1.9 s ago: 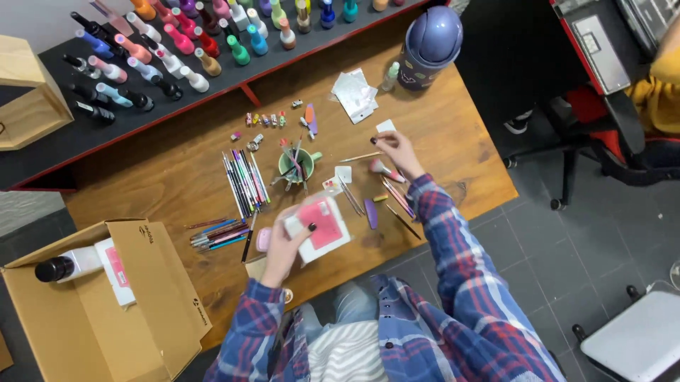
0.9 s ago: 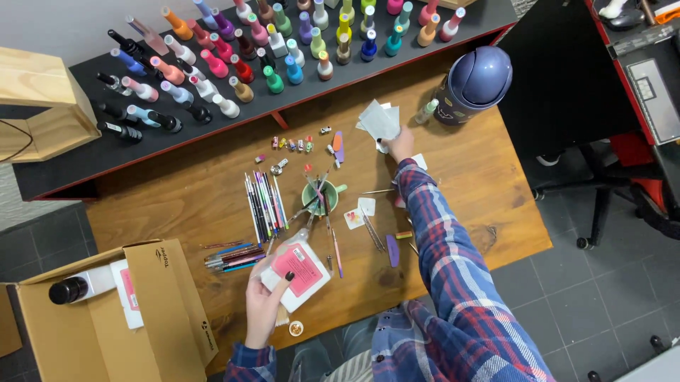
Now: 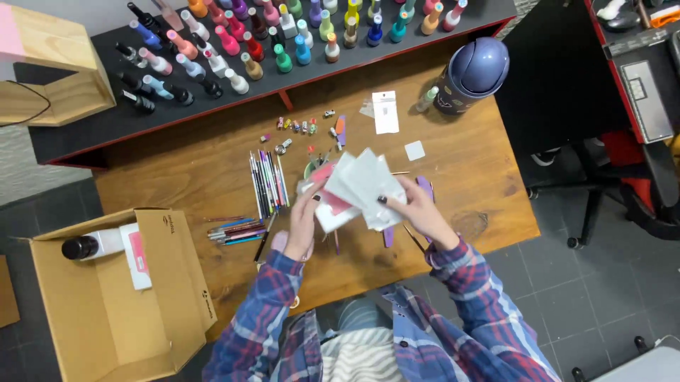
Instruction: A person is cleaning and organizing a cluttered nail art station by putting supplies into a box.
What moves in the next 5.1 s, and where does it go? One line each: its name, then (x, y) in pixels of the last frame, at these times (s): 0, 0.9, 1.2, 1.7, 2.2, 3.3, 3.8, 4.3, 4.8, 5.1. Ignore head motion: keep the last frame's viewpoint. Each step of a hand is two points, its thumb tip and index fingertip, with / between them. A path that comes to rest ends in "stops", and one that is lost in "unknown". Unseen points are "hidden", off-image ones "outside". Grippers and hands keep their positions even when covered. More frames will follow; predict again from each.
white wipes pack with pink label: (330, 202) (311, 201) (293, 204) (283, 203) (316, 177) (295, 194) (291, 199) (293, 201) (290, 206) (289, 206)
stack of white sticker sheets: (367, 186) (319, 224) (303, 225) (291, 223) (324, 196) (311, 218) (306, 223) (308, 225) (306, 231) (303, 232)
white sticker packet with hang tab: (386, 111) (386, 111) (387, 103) (382, 111) (363, 163) (298, 216) (292, 220) (296, 224) (293, 229) (291, 231)
small clear sticker sheet: (368, 108) (368, 108) (368, 108) (368, 108) (368, 108) (372, 104) (369, 118) (368, 135) (369, 137) (376, 139)
left hand: (317, 201)/(325, 181) (316, 215)/(308, 213) (297, 220)/(288, 214) (284, 220)/(276, 213) (317, 190)/(310, 184) (293, 217)/(282, 211) (288, 221)/(278, 215) (292, 225)/(282, 221) (289, 230)/(279, 225) (289, 231)/(279, 226)
right hand: (382, 196)/(382, 176) (390, 143)/(399, 138) (376, 123)/(400, 115) (380, 127)/(393, 121) (381, 180)/(383, 160) (361, 135)/(366, 112) (366, 145)/(374, 121) (370, 152)/(376, 138) (371, 142)/(381, 127) (372, 140)/(380, 128)

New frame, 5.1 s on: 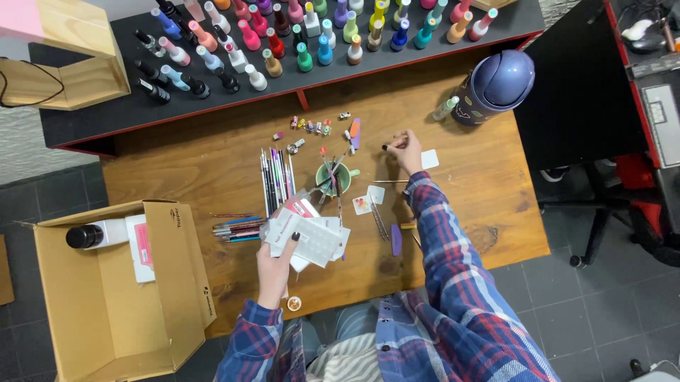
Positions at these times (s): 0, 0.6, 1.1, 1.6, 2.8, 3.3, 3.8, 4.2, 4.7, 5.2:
white wipes pack with pink label: (302, 211) (296, 225) (189, 288) hidden (104, 317) (89, 337) (175, 290) (166, 297) (142, 321) (142, 321)
stack of white sticker sheets: (316, 239) (308, 251) (208, 313) (122, 328) (138, 241) stops
white sticker packet with hang tab: (305, 238) (302, 250) (199, 315) (114, 331) (128, 245) (104, 262) (104, 262) (104, 262) hidden hidden
small clear sticker sheet: (391, 146) (318, 238) hidden hidden hidden hidden hidden hidden hidden hidden
left hand: (301, 236)/(291, 230) (299, 241)/(290, 235) (207, 308)/(194, 288) (126, 336)/(126, 325) (118, 313)/(116, 297) (100, 332)/(60, 296) (178, 290)/(153, 266) (159, 312)/(139, 277) (130, 317)/(118, 288) (190, 331)/(188, 319)
right hand: (387, 147)/(395, 136) (329, 250)/(325, 228) (202, 330)/(203, 304) (107, 343)/(117, 321) (137, 269)/(143, 247) (148, 322)/(126, 305) (159, 322)/(142, 294) (163, 322)/(154, 289) (203, 295)/(201, 273) (303, 266)/(310, 232)

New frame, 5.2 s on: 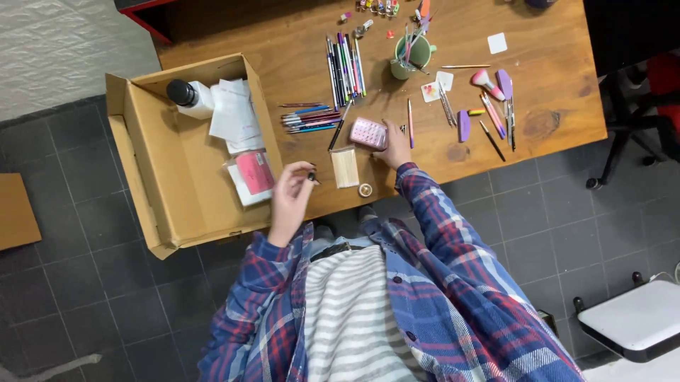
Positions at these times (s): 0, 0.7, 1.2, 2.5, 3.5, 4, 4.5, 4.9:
pink drill bit holder: (369, 134) (368, 137) (354, 164) (339, 161) (342, 161) (350, 163) (350, 162) (344, 156)
clear plastic lid: (369, 133) (368, 137) (359, 163) (380, 160) (379, 179) stops
metal nail drill bit: hidden hidden hidden hidden hidden hidden (377, 151) (338, 170)
left hand: (310, 178)/(309, 165) (348, 176)/(329, 146) (363, 184)/(341, 146) (345, 184)/(321, 148) (350, 182)/(327, 144) (356, 187)/(336, 145) (355, 186)/(335, 144) (358, 176)/(335, 139)
right hand: (374, 156)/(384, 119) (379, 156)/(381, 121) (370, 183)/(352, 142) (375, 172)/(386, 152) (372, 164)/(367, 155) (376, 138)/(370, 141) (379, 139)/(376, 137) (350, 165)/(341, 158)

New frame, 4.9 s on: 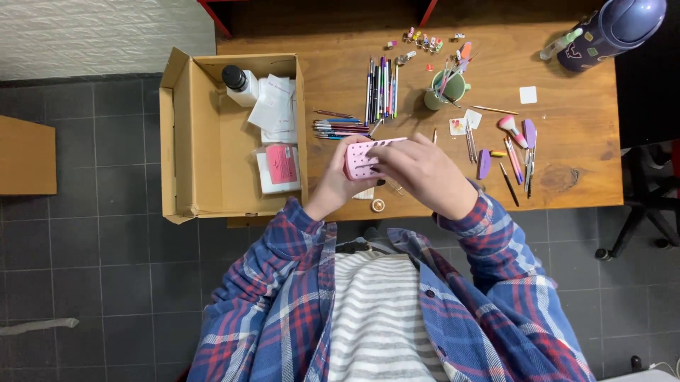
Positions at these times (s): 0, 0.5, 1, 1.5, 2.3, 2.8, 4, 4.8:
right hand: (380, 161)/(373, 154) (361, 169)/(360, 168) (409, 141)/(411, 136) (405, 173)/(407, 163) (373, 160)/(371, 159) (360, 166)/(369, 165) (425, 162)/(417, 161) (423, 150)/(416, 145)

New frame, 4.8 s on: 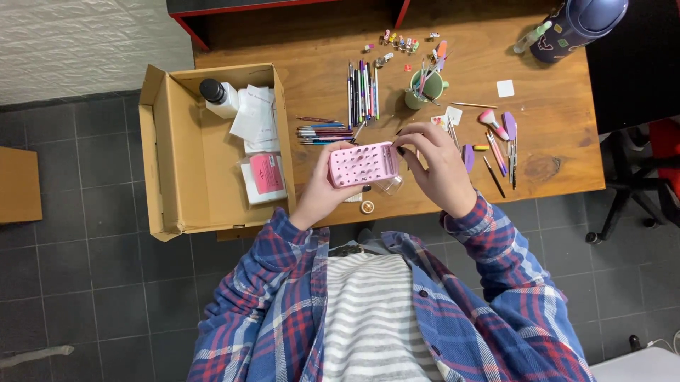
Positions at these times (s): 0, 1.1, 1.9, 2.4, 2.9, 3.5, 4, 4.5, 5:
pink drill bit holder: (363, 164) (361, 159) (356, 151) (356, 151) (355, 152) (374, 170) (383, 201) stops
metal nail drill bit: hidden hidden hidden hidden hidden (395, 165) (374, 160) (366, 171) hidden
left hand: (365, 186)/(351, 145) (367, 180)/(350, 140) (370, 170)/(341, 140) (369, 170)/(342, 140) (366, 170)/(340, 140) (371, 191)/(362, 142) (368, 220)/(384, 172) (361, 219)/(382, 184) (364, 218)/(373, 180)
right hand: (404, 149)/(397, 144) (388, 155)/(387, 145) (386, 149)/(387, 149) (384, 143)/(384, 143) (385, 148)/(388, 150) (394, 143)/(397, 140) (381, 164)/(378, 148) (376, 168)/(369, 165) (375, 172)/(366, 173)

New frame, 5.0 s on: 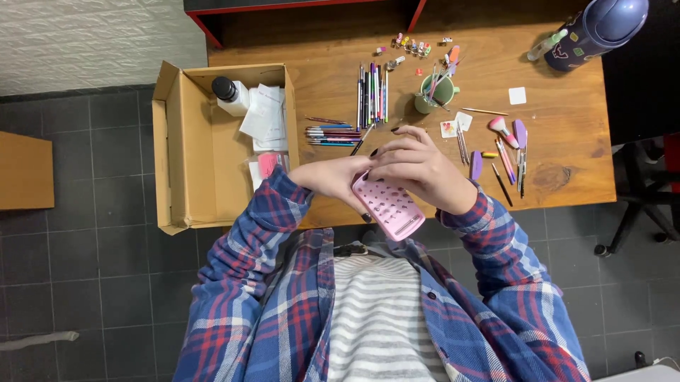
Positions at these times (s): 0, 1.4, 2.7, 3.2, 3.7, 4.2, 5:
pink drill bit holder: (389, 206) (406, 171) (402, 159) (398, 154) (402, 155) (400, 149) (404, 148)
left hand: (368, 219)/(378, 181) (398, 195)/(411, 146) (398, 185)/(405, 134) (393, 177)/(399, 127) (396, 177)/(404, 127) (394, 174)/(399, 123) (396, 170)/(402, 120)
right hand: (381, 174)/(372, 174) (441, 185)/(438, 186) (436, 169)/(435, 172) (439, 160)/(432, 165) (441, 163)/(434, 166) (444, 156)/(438, 161) (445, 154)/(441, 156)

